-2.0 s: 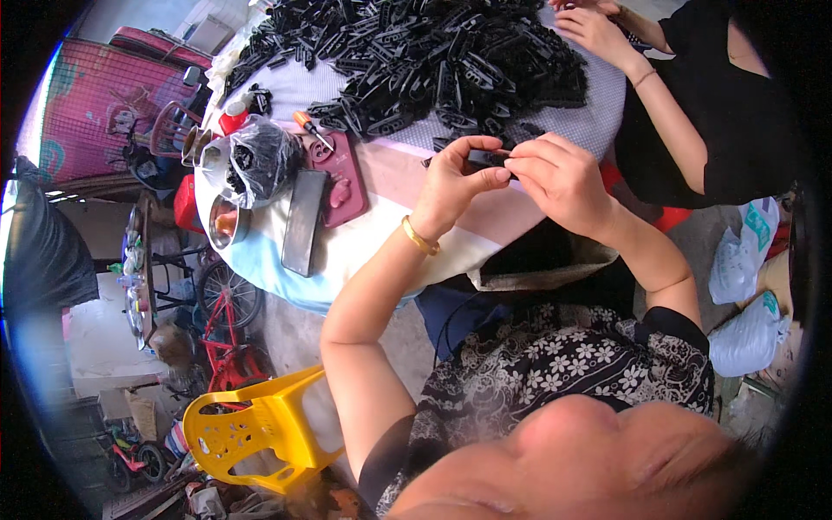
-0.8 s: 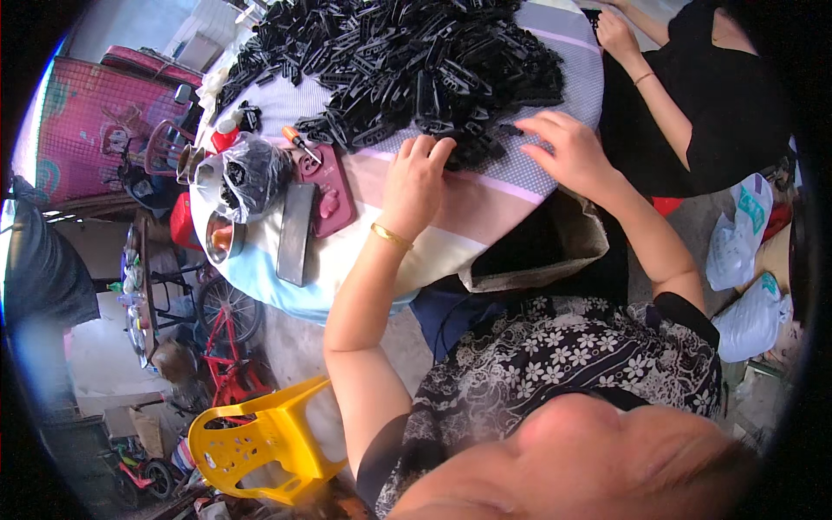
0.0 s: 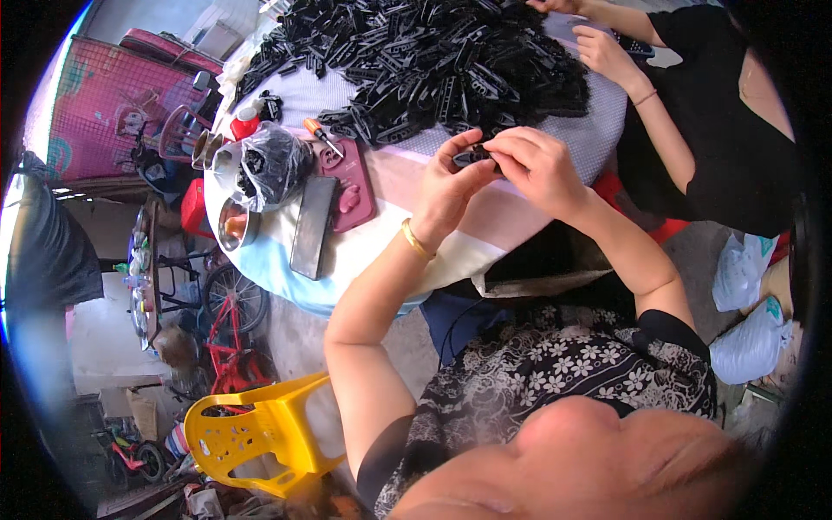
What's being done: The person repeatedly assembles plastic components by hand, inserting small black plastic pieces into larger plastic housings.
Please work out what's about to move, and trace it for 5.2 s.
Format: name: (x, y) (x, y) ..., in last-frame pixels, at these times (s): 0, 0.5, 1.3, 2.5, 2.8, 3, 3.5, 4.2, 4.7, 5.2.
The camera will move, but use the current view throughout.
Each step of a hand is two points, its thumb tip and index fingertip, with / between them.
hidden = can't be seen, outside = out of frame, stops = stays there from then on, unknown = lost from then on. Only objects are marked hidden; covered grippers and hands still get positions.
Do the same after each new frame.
black plastic housing: (473, 156) (479, 159) (499, 190) (555, 232) hidden hidden hidden hidden hidden hidden
left hand: (485, 166)/(479, 135) (485, 169)/(478, 142) (491, 161)/(509, 171) (428, 119)/(430, 101) (353, 93)/(328, 97) (384, 90)/(363, 89) (403, 125)/(377, 101) (499, 177)/(497, 144) (501, 179)/(501, 154) (487, 150)/(492, 136)
right hand: (500, 152)/(493, 140) (507, 157)/(502, 147) (523, 177)/(509, 172) (570, 242)/(561, 220) (554, 212)/(553, 195) (545, 148)/(539, 132) (523, 124)/(524, 113) (531, 159)/(530, 147) (521, 168)/(519, 160) (527, 162)/(527, 152)

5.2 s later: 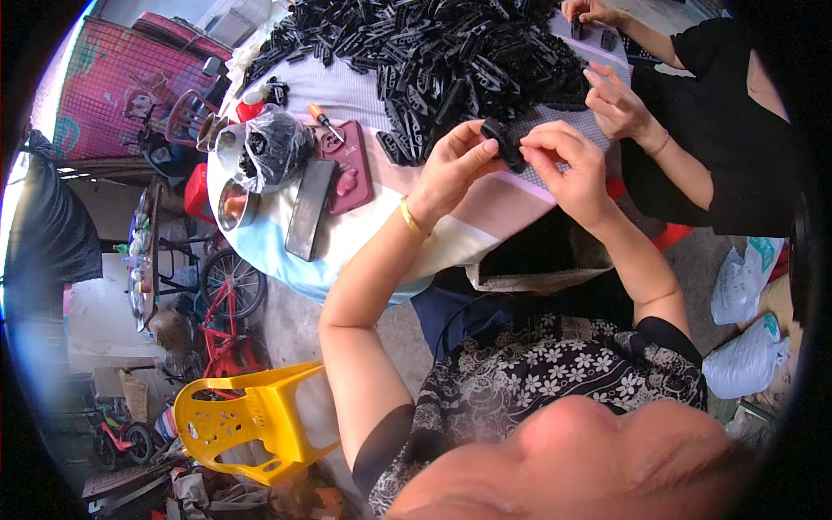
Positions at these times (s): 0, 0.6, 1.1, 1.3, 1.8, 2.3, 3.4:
black plastic housing: (504, 144) (499, 181) (523, 186) (543, 203) hidden hidden hidden
black plastic housing: hidden hidden hidden hidden hidden (470, 137) (497, 139)
left hand: (489, 140)/(495, 127) (501, 155)/(510, 173) (518, 207)/(523, 175) (537, 223)/(544, 193) (455, 116)/(452, 91) (467, 142)/(467, 115) (499, 153)/(488, 119)
right hand: (529, 154)/(529, 143) (532, 180)/(523, 172) (537, 196)/(532, 168) (554, 212)/(552, 186) (535, 131)/(535, 119) (535, 123)/(538, 120) (518, 152)/(520, 146)

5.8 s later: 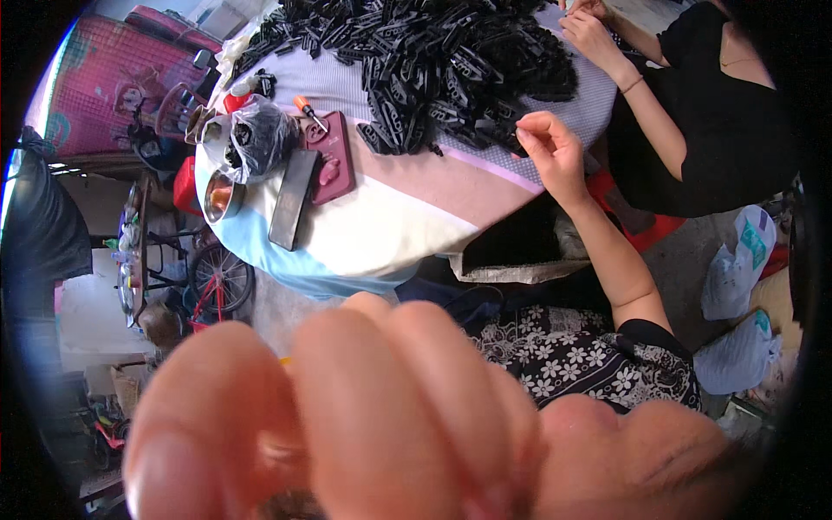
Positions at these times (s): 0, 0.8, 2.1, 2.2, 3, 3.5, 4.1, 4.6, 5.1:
black plastic housing: (504, 138) (503, 131) (489, 167) (491, 167) (527, 178) hidden hidden hidden hidden
left hand: (203, 477)/(170, 398) (371, 89)/(407, 81) (487, 126)/(507, 155) (489, 128)/(508, 157) (520, 198)/(532, 170) (536, 244)/(554, 226) (430, 100)/(422, 91) (414, 140)/(376, 133) (411, 112)/(412, 98)
right hand: (519, 132)/(519, 127) (523, 128)/(524, 123) (520, 160)/(510, 151) (520, 163)/(511, 154) (561, 172)/(559, 139) outside/(587, 432) outside/(553, 503) unknown

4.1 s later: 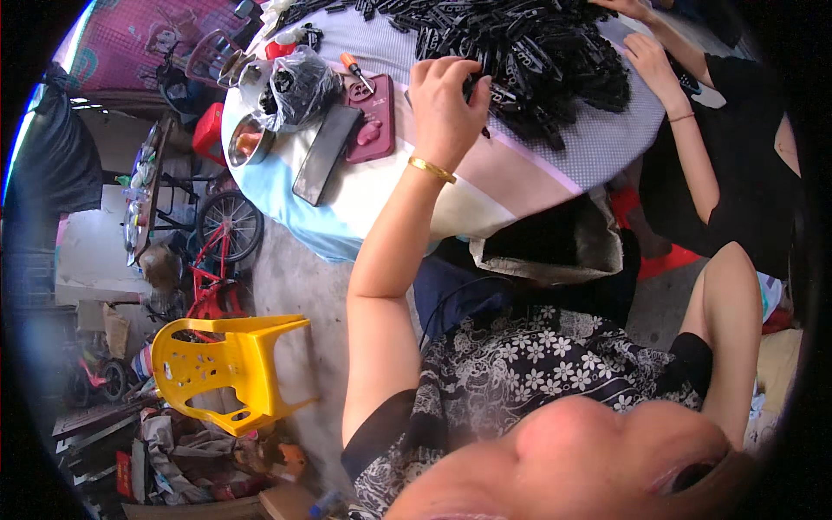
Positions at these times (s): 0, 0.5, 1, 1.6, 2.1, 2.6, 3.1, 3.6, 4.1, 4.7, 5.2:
black plastic housing: hidden hidden hidden (421, 96) (518, 121) (537, 139) (525, 116) (531, 125) (532, 121) (559, 163) hidden
left hand: (486, 80)/(479, 70) (459, 117)/(420, 103) (462, 89)/(464, 76) (417, 112)/(417, 82) (519, 134)/(531, 104) (539, 157)/(544, 130) (525, 125)/(526, 102) (534, 138)/(534, 114) (537, 134)/(535, 111) (555, 175)/(562, 147) (542, 159)/(568, 134)

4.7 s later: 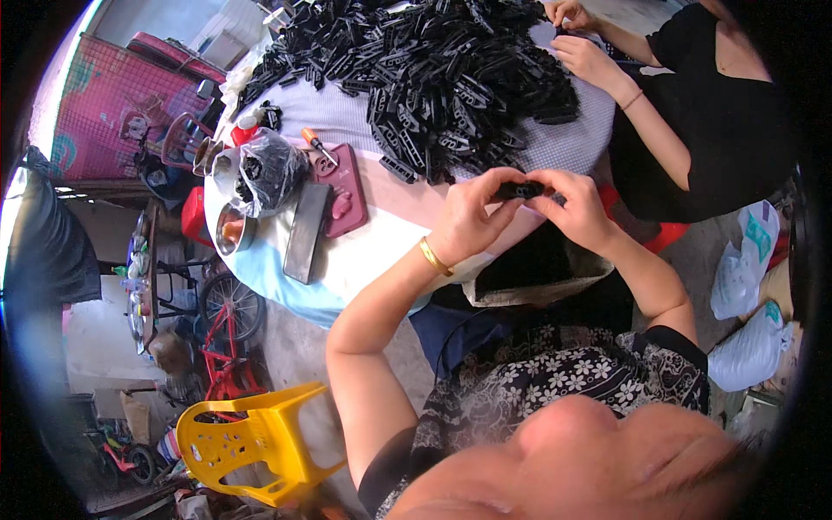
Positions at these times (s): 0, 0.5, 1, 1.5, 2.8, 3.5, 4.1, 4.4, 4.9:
black plastic housing: hidden hidden (476, 160) (476, 169) (488, 159) (490, 189) (527, 203) (566, 240) hidden
left hand: (517, 203)/(518, 175) (504, 190)/(522, 159) (488, 162)/(479, 140) (461, 153)/(477, 133) (479, 149)/(492, 137) (487, 162)/(507, 176) (526, 228)/(532, 193) (437, 147)/(426, 134) (441, 172)/(425, 148)
right hand: (531, 200)/(530, 175) (568, 219)/(571, 199) (560, 102)/(563, 90) (518, 126)/(521, 106) (532, 158)/(530, 156) (525, 190)/(517, 179) (545, 209)/(540, 183) (568, 243)/(560, 222) (559, 94)/(559, 82)

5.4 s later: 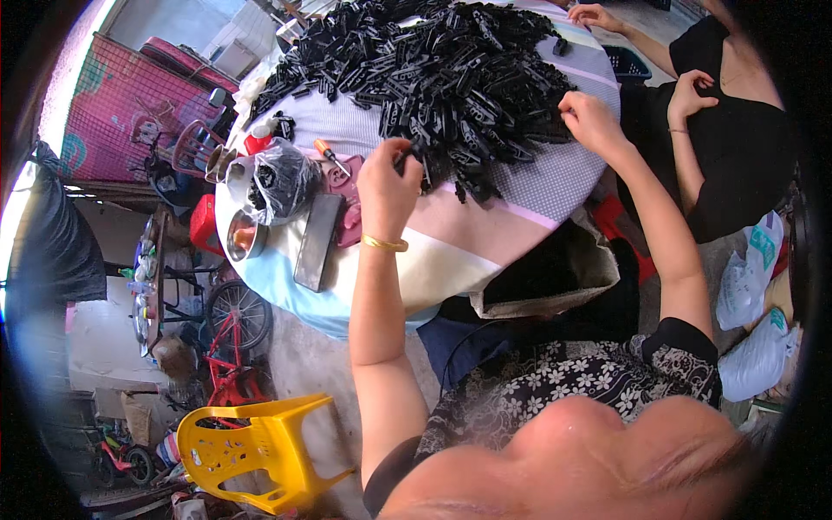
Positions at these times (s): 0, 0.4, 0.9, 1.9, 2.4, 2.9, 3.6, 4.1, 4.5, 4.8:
black plastic housing: (404, 161) (470, 149) (487, 165) (494, 192) (531, 212) hidden hidden hidden hidden hidden
black plastic housing: hidden hidden hidden (406, 181) (406, 181) (438, 176) (484, 170) (499, 173) stops
left hand: (411, 158)/(405, 145) (462, 158)/(470, 136) (485, 170)/(493, 151) (485, 168)/(506, 184) (528, 234)/(530, 205) (418, 165)/(384, 160) (477, 169)/(480, 148) (500, 184)/(496, 161) (493, 176)/(494, 154) (477, 157)/(499, 151)
right hand: (565, 114)/(561, 107) (517, 126)/(513, 106) (511, 162)/(509, 156) (525, 185)/(515, 181) (542, 219)/(540, 197) (580, 138)/(574, 126) (565, 123)/(565, 116) (525, 177)/(525, 167) stops

